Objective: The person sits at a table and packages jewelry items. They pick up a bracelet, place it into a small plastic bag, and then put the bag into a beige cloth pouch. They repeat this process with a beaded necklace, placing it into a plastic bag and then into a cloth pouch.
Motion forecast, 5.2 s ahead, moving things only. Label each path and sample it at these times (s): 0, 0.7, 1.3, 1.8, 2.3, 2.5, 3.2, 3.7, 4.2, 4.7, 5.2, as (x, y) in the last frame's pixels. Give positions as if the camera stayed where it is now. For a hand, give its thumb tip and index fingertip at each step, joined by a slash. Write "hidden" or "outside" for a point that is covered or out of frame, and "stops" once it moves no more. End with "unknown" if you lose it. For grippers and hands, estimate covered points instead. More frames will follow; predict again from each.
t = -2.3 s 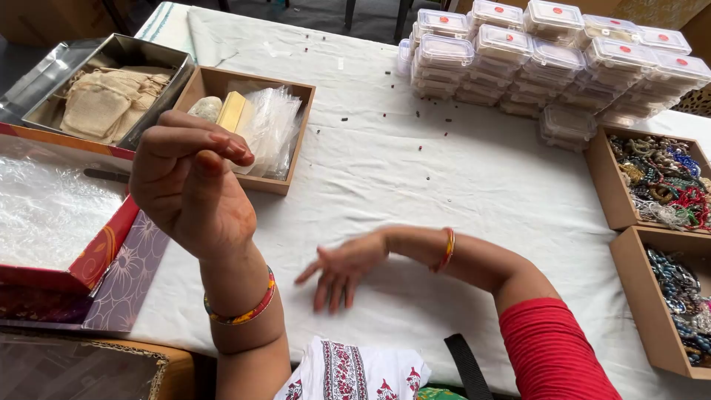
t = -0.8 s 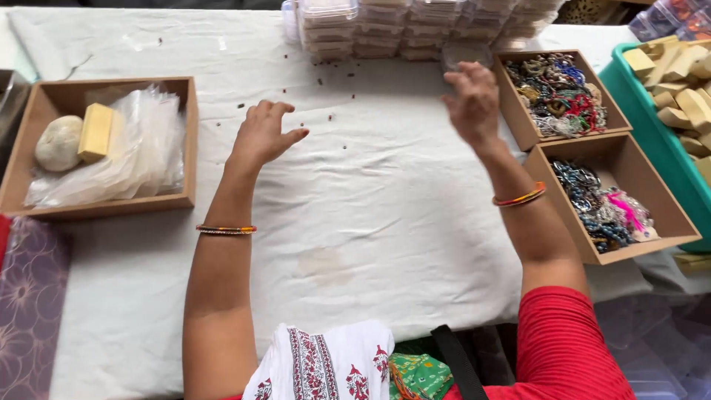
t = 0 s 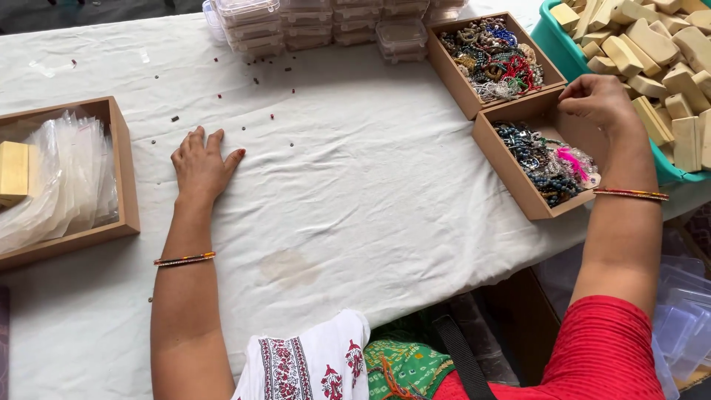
dark beaded necklace: hidden (474, 57) (282, 148) (256, 151) (256, 158) (261, 157) (255, 149) (248, 146) (248, 145) (264, 147) (260, 152)
left hand: (244, 151)/(220, 132) (293, 147)/(276, 120) (237, 122)/(245, 131) (246, 138)/(257, 147) (244, 135)/(247, 141) (253, 138)/(263, 152) (254, 153)/(253, 149) (242, 139)/(248, 146) (234, 134)/(251, 144) (248, 137)/(259, 144) (252, 143)/(252, 137)
right hand: (559, 111)/(561, 104) outside (272, 121)/(273, 123) (257, 138)/(254, 132) (260, 159)/(253, 153) (268, 141)/(266, 134) (261, 143)/(262, 141) (258, 146)/(255, 142) (262, 142)/(256, 138) (258, 149)/(253, 138) (260, 145)/(259, 142)

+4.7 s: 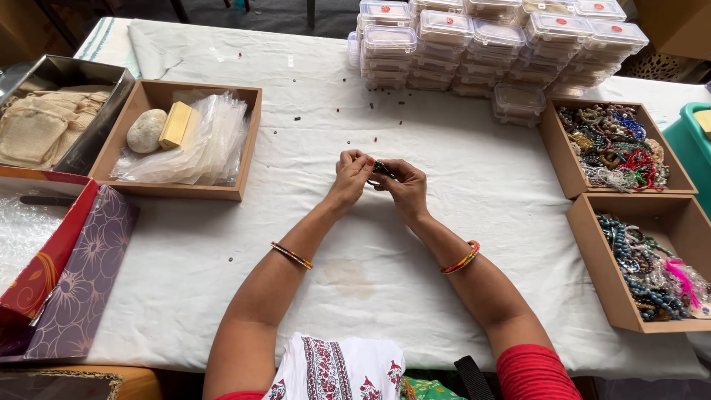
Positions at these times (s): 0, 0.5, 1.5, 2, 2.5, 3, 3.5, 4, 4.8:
dark beaded necklace: (381, 172) (377, 176) (370, 180) (366, 187) (366, 188) (365, 185) (371, 181) (395, 156) (385, 180)
small clear plastic bag: hidden hidden hidden hidden hidden hidden hidden (356, 183) (327, 171)
left hand: (370, 159)/(375, 168) (374, 167)/(374, 160) (337, 139)/(318, 111) unknown
right hand: (376, 173)/(375, 162) (379, 170)/(377, 166) (373, 174)/(370, 162) (368, 181)/(363, 169) (366, 180)/(361, 170) (365, 180)/(359, 169) (369, 176)/(363, 165) (397, 150)/(397, 137) (384, 177)/(377, 165)

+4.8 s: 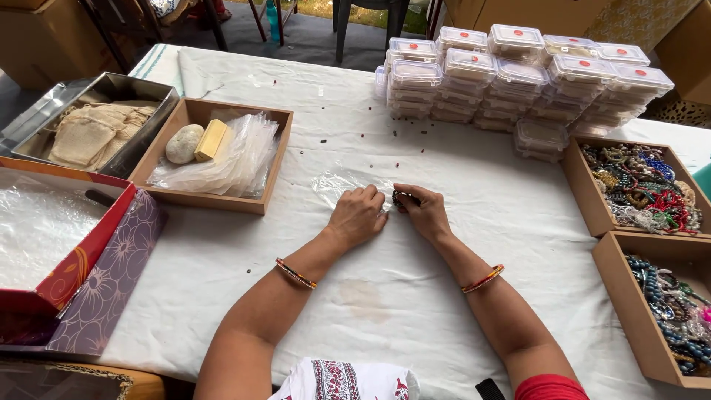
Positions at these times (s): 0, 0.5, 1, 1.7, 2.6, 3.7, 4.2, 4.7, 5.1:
dark beaded necklace: (400, 200) (394, 199) (381, 204) hidden (394, 212) (376, 198) (371, 201) (374, 201) (372, 207)
small clear plastic bag: (347, 189) (373, 193) (379, 185) (377, 189) (393, 188) (400, 170) (398, 193) stops
left hand: (383, 210)/(375, 204) (387, 210)/(380, 199) (378, 205)/(387, 198) (372, 205)/(393, 188) (380, 195)/(387, 190) (379, 191)/(377, 181) stops
right hand: (399, 198)/(394, 186) (397, 195)/(392, 183) (387, 209)/(374, 201) (388, 222)/(393, 218) (416, 192)/(418, 182) (423, 172)/(442, 151) (409, 190)/(410, 183) (405, 193)/(406, 187) (411, 188)/(413, 186)

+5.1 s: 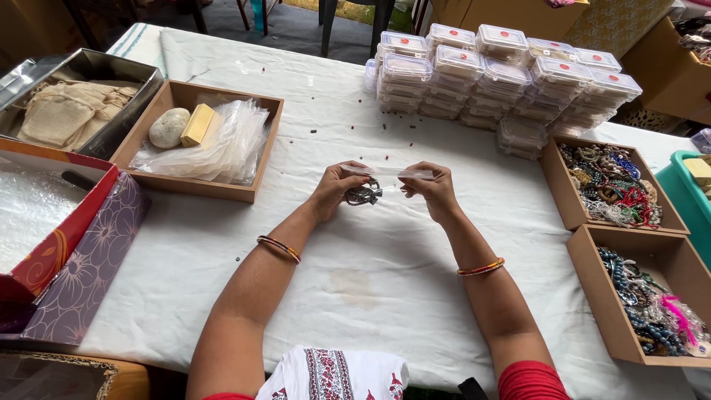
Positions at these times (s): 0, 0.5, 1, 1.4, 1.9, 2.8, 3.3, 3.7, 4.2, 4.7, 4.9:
dark beaded necklace: (363, 193) (358, 182) (387, 186) (380, 195) (389, 195) (379, 204) (373, 200) (371, 201) (376, 199) stops
small clear plastic bag: (384, 182) (385, 177) (410, 160) (401, 173) (405, 174) (382, 182) (375, 188) (372, 185) (383, 176) (376, 195) (376, 199)
left hand: (366, 178)/(369, 170) (351, 171)/(357, 170) (368, 180)/(374, 185) (380, 186)/(376, 183) (381, 199)/(377, 191) (378, 188)/(374, 184) (375, 183)/(374, 184) (372, 182)/(372, 183) (377, 185)/(374, 186) (372, 187)/(375, 180) (363, 191)/(374, 184)
right hand: (402, 176)/(404, 174) (421, 171)/(414, 167) (393, 184)/(392, 181) (384, 189)/(380, 180) (399, 172)/(389, 176) (386, 183)/(383, 181) (382, 184)/(383, 185) (382, 186)/(379, 186) (386, 179)/(386, 183) (384, 186)/(381, 181) (387, 192)/(383, 182)

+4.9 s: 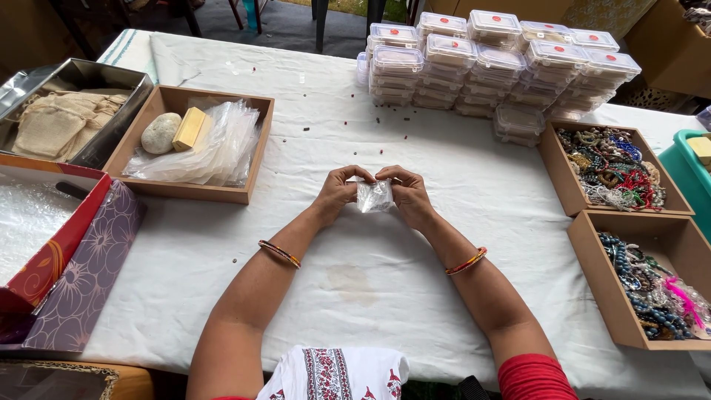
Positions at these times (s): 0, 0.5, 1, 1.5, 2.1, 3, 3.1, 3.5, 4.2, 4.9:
dark beaded necklace: (375, 200) (370, 203) (372, 205) (371, 200) (378, 197) (373, 202) (371, 195) (373, 203) (361, 196) (373, 192)
left hand: (361, 188)/(371, 181) (367, 188)/(371, 181) (365, 179)/(366, 179) (372, 186)/(372, 182) (377, 186)/(374, 179) (372, 181)/(371, 176) (370, 180)/(370, 176) (371, 187)/(368, 178) (352, 179)/(355, 175) (369, 186)/(368, 177)
right hand: (385, 188)/(380, 178) (379, 184)/(379, 180) (383, 180)/(381, 175) (378, 187)/(378, 184) (387, 186)/(380, 180) (378, 184)/(373, 183) (376, 183)/(372, 184) (378, 182)/(374, 181) (364, 211)/(361, 185) (381, 183)/(377, 177)

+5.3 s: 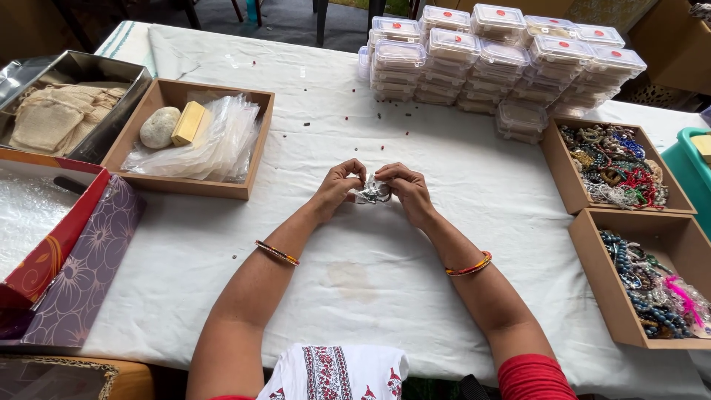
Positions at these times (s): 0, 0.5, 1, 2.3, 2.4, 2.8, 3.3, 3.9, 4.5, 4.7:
dark beaded necklace: (374, 191) (373, 193) (371, 186) (361, 198) (361, 198) (360, 198) (360, 198) (366, 189) hidden hidden
small clear plastic bag: (373, 190) (373, 189) (371, 183) (360, 198) (360, 198) (359, 198) (359, 197) (363, 190) (351, 210) (346, 216)
beige cloth pouch: (43, 121) (43, 121) (43, 121) (43, 121) (43, 121) (43, 121) (28, 120) (363, 168) (345, 182) (349, 186)
left hand: (363, 183)/(363, 180) (370, 181)/(359, 179) (368, 178)/(364, 165) (125, 114)/(86, 104) (123, 114)/(84, 107) (124, 111)/(90, 99) (90, 101)/(64, 97) (349, 173)/(351, 171) (341, 180)/(345, 183) (342, 176)/(341, 175)
right hand: (386, 180)/(378, 179) (375, 186)/(386, 177) (375, 182)/(374, 169) (363, 194)/(356, 187) (363, 195)/(357, 187) (363, 193)/(357, 186) (362, 193)/(356, 187) (367, 193)/(362, 182) (362, 211)/(355, 204) (355, 220)/(351, 214)

